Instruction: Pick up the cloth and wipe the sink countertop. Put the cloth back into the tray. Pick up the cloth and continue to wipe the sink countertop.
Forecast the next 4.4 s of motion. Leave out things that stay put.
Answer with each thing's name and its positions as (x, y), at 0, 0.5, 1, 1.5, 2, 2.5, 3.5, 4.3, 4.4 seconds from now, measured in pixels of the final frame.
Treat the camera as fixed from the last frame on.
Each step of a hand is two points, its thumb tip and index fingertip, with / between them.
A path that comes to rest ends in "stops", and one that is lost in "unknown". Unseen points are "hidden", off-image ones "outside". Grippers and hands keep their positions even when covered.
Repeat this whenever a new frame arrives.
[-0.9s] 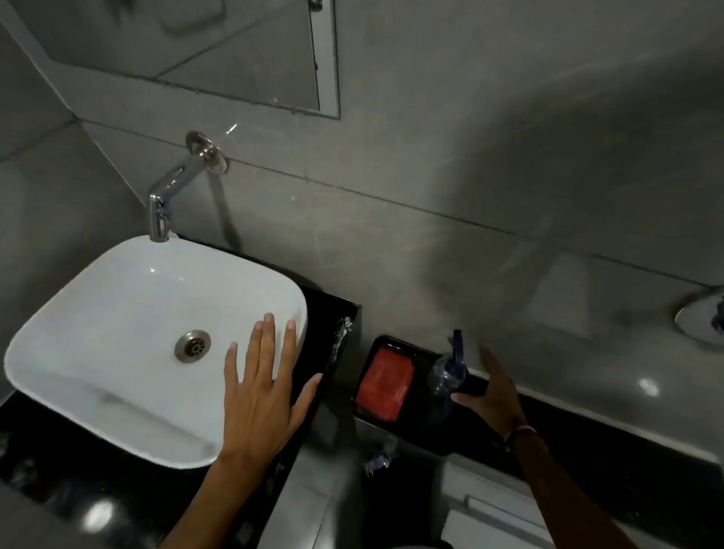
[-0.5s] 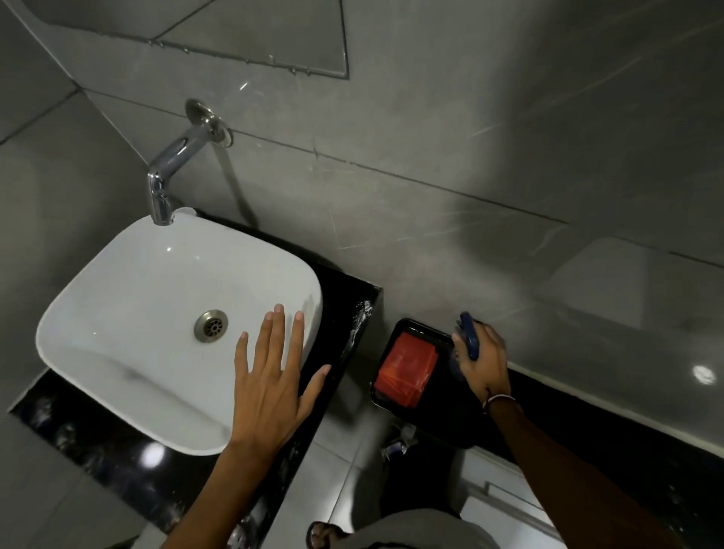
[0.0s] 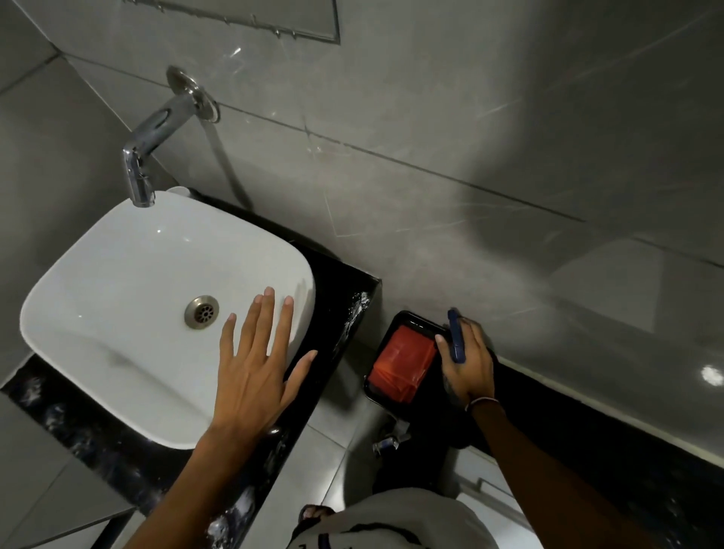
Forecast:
red cloth: (402, 363) (402, 363) (402, 363) (402, 363) (402, 363) (398, 361) (347, 310) stops
clear spray bottle with blue trigger: (455, 351) (469, 447) (451, 419) (471, 370) (482, 358) stops
left hand: (307, 348)/(280, 298) (310, 346)/(281, 295) (308, 343)/(280, 295) (310, 344)/(281, 295) (310, 343)/(280, 294) (311, 344)/(283, 295) (240, 416)/(218, 360) (203, 410)/(202, 351) (202, 409)/(200, 350)
right hand: (439, 336)/(454, 316) (420, 390)/(439, 406) (409, 371)/(431, 382) (464, 345)/(483, 333) (412, 403)/(427, 401) (400, 359)/(411, 365) (349, 304)/(338, 272) (346, 291)/(348, 281) (346, 295)/(346, 284)

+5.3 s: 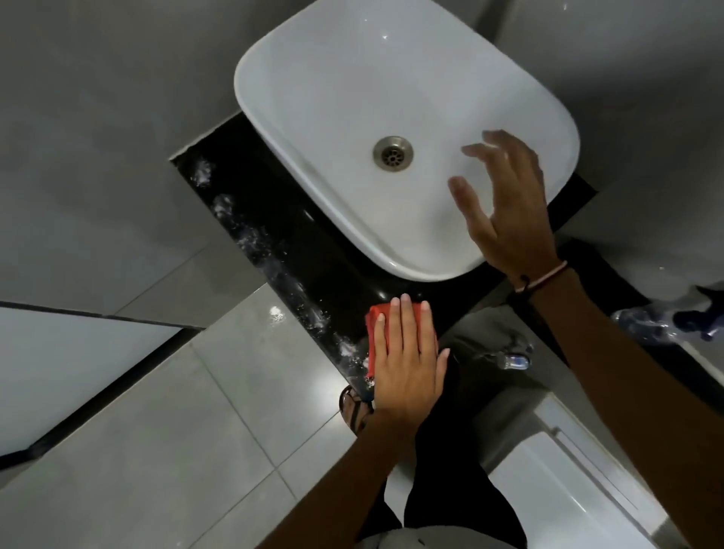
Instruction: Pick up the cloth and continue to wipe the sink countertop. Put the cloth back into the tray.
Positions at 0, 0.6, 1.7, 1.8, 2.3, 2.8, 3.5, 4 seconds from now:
red cloth: (394, 337) (315, 264) (202, 165) (203, 171) (337, 333) (254, 226) (434, 348) (636, 331)
left hand: (448, 348)/(417, 305) (323, 285)/(344, 255) (224, 166)/(205, 139) (215, 171)/(185, 149) (379, 354)/(356, 315) (263, 235)/(255, 197) (451, 378)/(458, 333) (648, 355)/(609, 269)
right hand: (457, 176)/(469, 156) (421, 238)/(425, 197) (422, 238)/(426, 198) (422, 241)/(425, 199) (415, 243)/(418, 200) (417, 237)/(422, 194) (427, 220)/(436, 179) (625, 331)/(582, 312)

